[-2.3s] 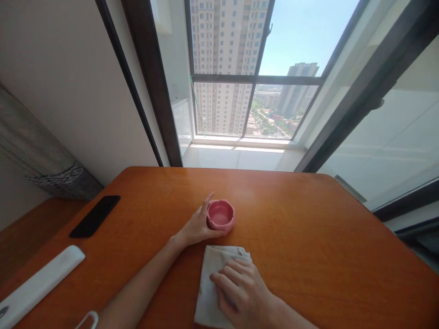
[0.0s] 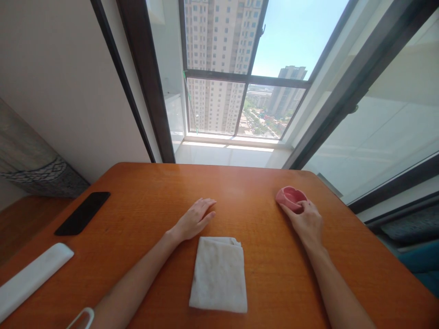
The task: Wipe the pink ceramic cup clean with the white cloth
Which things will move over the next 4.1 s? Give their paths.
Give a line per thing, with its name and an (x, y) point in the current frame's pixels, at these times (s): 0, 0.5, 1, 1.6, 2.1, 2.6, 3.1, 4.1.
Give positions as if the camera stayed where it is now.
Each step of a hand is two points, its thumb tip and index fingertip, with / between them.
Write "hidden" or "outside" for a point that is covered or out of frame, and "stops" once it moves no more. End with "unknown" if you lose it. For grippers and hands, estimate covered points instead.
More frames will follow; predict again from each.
pink ceramic cup: (292, 200) (291, 200) (291, 200) (291, 200) (291, 200) (291, 200) (291, 200) (274, 191)
white cloth: (219, 273) (217, 272) (391, 254) (322, 247) stops
left hand: (214, 214)/(217, 203) (214, 218)/(219, 209) (214, 218)/(219, 210) (197, 204)/(200, 195) (191, 201)/(190, 190) stops
right hand: (283, 202)/(294, 206) (194, 313)/(199, 266) (376, 263)/(386, 243) (249, 223)/(247, 206) (233, 207)/(234, 195) (233, 206)/(233, 195) (233, 206)/(233, 195) (268, 199)/(269, 200)

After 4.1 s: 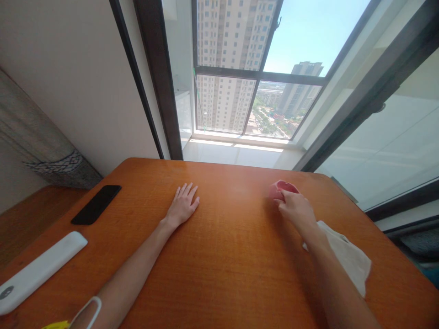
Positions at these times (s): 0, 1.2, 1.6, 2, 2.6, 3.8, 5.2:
pink ceramic cup: (284, 193) (225, 214) stops
white cloth: (344, 256) (339, 250) (234, 265) (213, 265) (217, 267) (217, 267) (218, 256)
right hand: (278, 201)/(279, 202) (314, 248)/(324, 234) (219, 280)/(213, 256) (212, 271)/(207, 241) (251, 215)/(254, 201) (251, 214)/(254, 202) (199, 295)/(195, 274)

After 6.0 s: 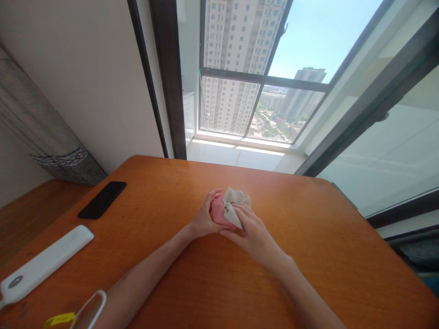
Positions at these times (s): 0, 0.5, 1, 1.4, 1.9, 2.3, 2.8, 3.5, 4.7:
pink ceramic cup: (222, 209) (224, 212) (221, 222) stops
white cloth: (235, 206) (237, 223) (232, 245) (234, 243) (236, 244) (233, 245) (230, 244) (231, 245) (234, 245)
left hand: (233, 233)/(222, 192) (236, 233)/(221, 195) (224, 229)/(226, 207) (223, 233)/(226, 207) (225, 235)/(229, 210) (224, 234)/(227, 208) (221, 233)/(225, 207) (220, 236)/(225, 209) (220, 237)/(225, 210)
right hand: (221, 231)/(222, 212) (233, 202)/(226, 214) (236, 211)/(227, 227) (238, 210)/(226, 225) (240, 210)/(224, 222) (237, 213)/(225, 227) (232, 221)/(233, 242) stops

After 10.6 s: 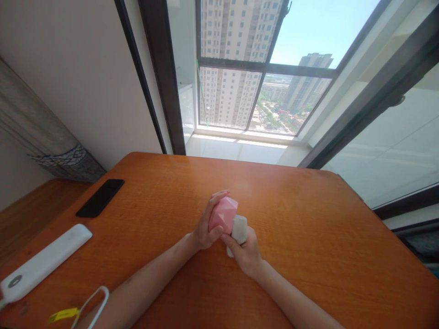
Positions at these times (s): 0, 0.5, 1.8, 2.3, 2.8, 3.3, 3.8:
pink ceramic cup: (224, 216) (223, 217) (229, 223) (232, 224) (228, 222) stops
white cloth: (238, 233) (240, 234) hidden (246, 237) (243, 237) (240, 237) (236, 239)
left hand: (221, 234)/(224, 196) (225, 229)/(226, 198) (232, 239)/(235, 206) (236, 243)/(239, 211) (233, 234)/(235, 205) (231, 229)/(234, 204) (229, 228)/(234, 205)
right hand: (220, 233)/(228, 244) (229, 219)/(233, 230) unknown

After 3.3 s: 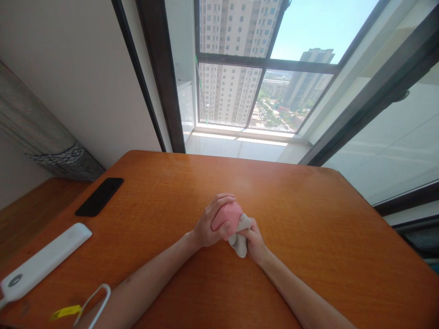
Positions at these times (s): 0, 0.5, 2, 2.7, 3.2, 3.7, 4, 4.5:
white cloth: (240, 235) (237, 237) (243, 227) (242, 228) (240, 230) (236, 228) stops
left hand: (231, 227)/(234, 202) (229, 226)/(235, 203) (232, 230)/(229, 204) (232, 223)/(231, 198) (229, 220)/(231, 198) (226, 213)/(229, 196) stops
right hand: (234, 229)/(236, 235) (231, 234)/(233, 247) (238, 207)/(231, 208) unknown

